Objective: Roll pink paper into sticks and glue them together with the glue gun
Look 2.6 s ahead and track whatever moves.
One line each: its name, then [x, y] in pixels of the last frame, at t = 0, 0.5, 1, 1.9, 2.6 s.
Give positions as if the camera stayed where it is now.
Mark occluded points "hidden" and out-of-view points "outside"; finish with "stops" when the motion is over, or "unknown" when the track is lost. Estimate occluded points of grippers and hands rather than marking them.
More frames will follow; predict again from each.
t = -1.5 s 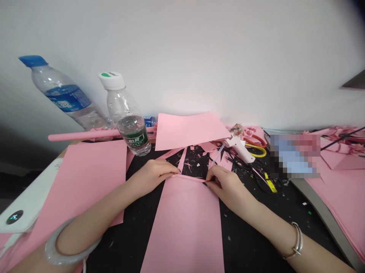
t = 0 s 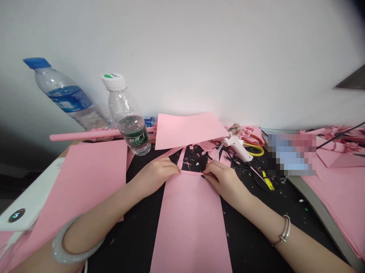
long pink paper sheet with a rolled edge: [191, 219] [193, 220] [194, 221] [197, 224] [198, 224]

